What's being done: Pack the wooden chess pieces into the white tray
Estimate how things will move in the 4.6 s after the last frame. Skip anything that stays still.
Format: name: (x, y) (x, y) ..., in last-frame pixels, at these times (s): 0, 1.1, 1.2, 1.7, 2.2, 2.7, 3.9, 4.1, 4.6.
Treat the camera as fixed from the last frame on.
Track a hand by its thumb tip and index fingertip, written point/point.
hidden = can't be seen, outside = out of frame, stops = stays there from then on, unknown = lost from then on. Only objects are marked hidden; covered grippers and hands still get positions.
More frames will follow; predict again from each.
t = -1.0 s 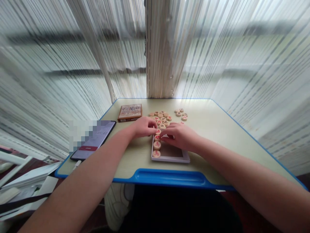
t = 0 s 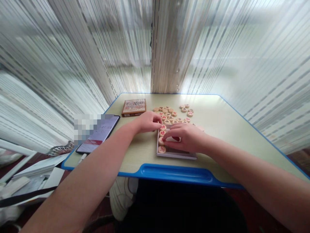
left hand: (159, 127)/(161, 128) (162, 109)/(160, 113) (162, 109)/(160, 112) (163, 114)/(157, 121) (163, 114)/(157, 122) (150, 113)/(159, 116) (150, 117)/(154, 121) (152, 117)/(154, 123) (160, 117)/(160, 121)
right hand: (165, 142)/(164, 142) (191, 117)/(187, 118) (193, 121)/(190, 121) (195, 133)/(191, 132) (193, 114)/(191, 112) (183, 117)/(187, 118) (189, 118)/(187, 114) (191, 113)/(189, 111) (197, 112)/(192, 111)

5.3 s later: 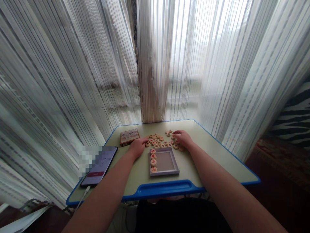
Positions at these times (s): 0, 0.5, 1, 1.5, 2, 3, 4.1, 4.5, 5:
left hand: (145, 142)/(149, 140) (146, 142)/(149, 137) (148, 139)/(150, 138) (149, 139)/(150, 140) (144, 137)/(150, 132) (148, 137)/(151, 136) (145, 139)/(150, 138) (144, 137)/(149, 135) (147, 138)/(149, 139)
right hand: (174, 134)/(173, 133) (167, 139)/(164, 140) (163, 135)/(160, 136) (161, 137)/(160, 136) (163, 138)/(160, 137) (159, 139)/(154, 138) (162, 139)/(160, 137) (163, 139)/(160, 139) (167, 134)/(166, 134)

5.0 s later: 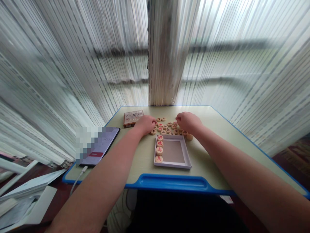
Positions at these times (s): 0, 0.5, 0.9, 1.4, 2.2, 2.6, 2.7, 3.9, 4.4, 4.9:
round wooden chess piece with red character: hidden hidden hidden hidden hidden (178, 123) (179, 123) (166, 116) stops
left hand: (154, 122)/(156, 124) (154, 122)/(157, 123) (155, 123)/(157, 124) (155, 123)/(160, 122) (156, 125)/(159, 125) (159, 125)/(159, 126) (160, 125)/(158, 126) (165, 118)/(164, 116) stops
right hand: (178, 120)/(176, 120) (182, 121)/(181, 119) (187, 120)/(184, 120) (182, 117)/(182, 120) (179, 119)/(176, 116) (182, 121)/(176, 122) (183, 120)/(176, 121) (166, 116)/(165, 117) (169, 115)/(167, 116) (169, 118)/(166, 114)

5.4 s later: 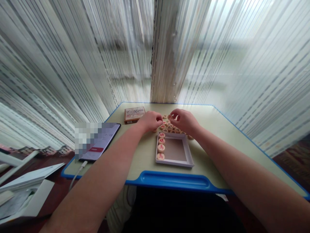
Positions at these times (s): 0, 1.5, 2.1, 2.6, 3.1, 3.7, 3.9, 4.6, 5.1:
round wooden chess piece with red character: (170, 117) (170, 118) (171, 118) (170, 119) (170, 128) (169, 142) (167, 142) (163, 151) (162, 152)
left hand: (161, 122)/(161, 122) (165, 131)/(166, 133) (163, 130)/(164, 132) (164, 130)/(163, 132) (164, 130)/(165, 132) (166, 130)/(164, 132) (165, 130)/(163, 133) stops
right hand: (170, 118)/(171, 117) (171, 118)/(171, 116) (170, 118)/(171, 116) (170, 118)/(172, 116) (169, 126)/(172, 126) (171, 144)/(169, 140) (169, 144)/(169, 139) (165, 154)/(164, 150) (167, 153)/(161, 151)

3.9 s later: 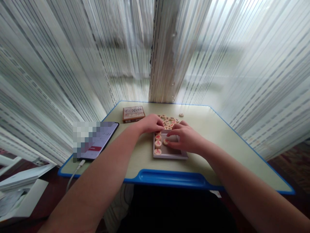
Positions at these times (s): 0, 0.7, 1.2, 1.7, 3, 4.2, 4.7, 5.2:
round wooden chess piece with red character: (166, 142) (160, 150) (158, 152) (157, 152) (154, 152) (155, 152) (160, 156) (160, 156)
right hand: (168, 143)/(167, 139) (163, 153)/(162, 149) (165, 152)/(160, 151) (162, 150)/(161, 151) (161, 153)/(161, 151) (161, 153)/(164, 152) (162, 147)/(165, 149) (192, 127)/(191, 128)

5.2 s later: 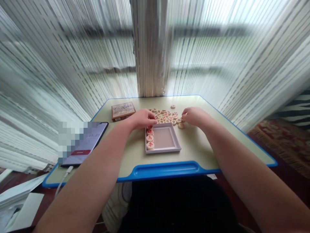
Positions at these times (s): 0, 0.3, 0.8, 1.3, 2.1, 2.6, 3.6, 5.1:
round wooden chess piece with red character: (183, 119) (182, 117) (166, 120) (162, 134) (158, 136) (158, 136) (158, 134) (158, 133)
left hand: (157, 123)/(155, 125) (159, 124)/(157, 127) (158, 123)/(157, 126) (156, 124)/(157, 126) (154, 130)/(154, 129) (152, 131)/(154, 130) (154, 129)/(155, 128) (157, 119)/(156, 119)
right hand: (184, 117)/(183, 118) (183, 121)/(180, 118) (165, 122)/(164, 120) (164, 136)/(162, 136) (161, 136)/(162, 135) (161, 136)/(161, 134) (160, 134)/(161, 133) (179, 123)/(176, 123)

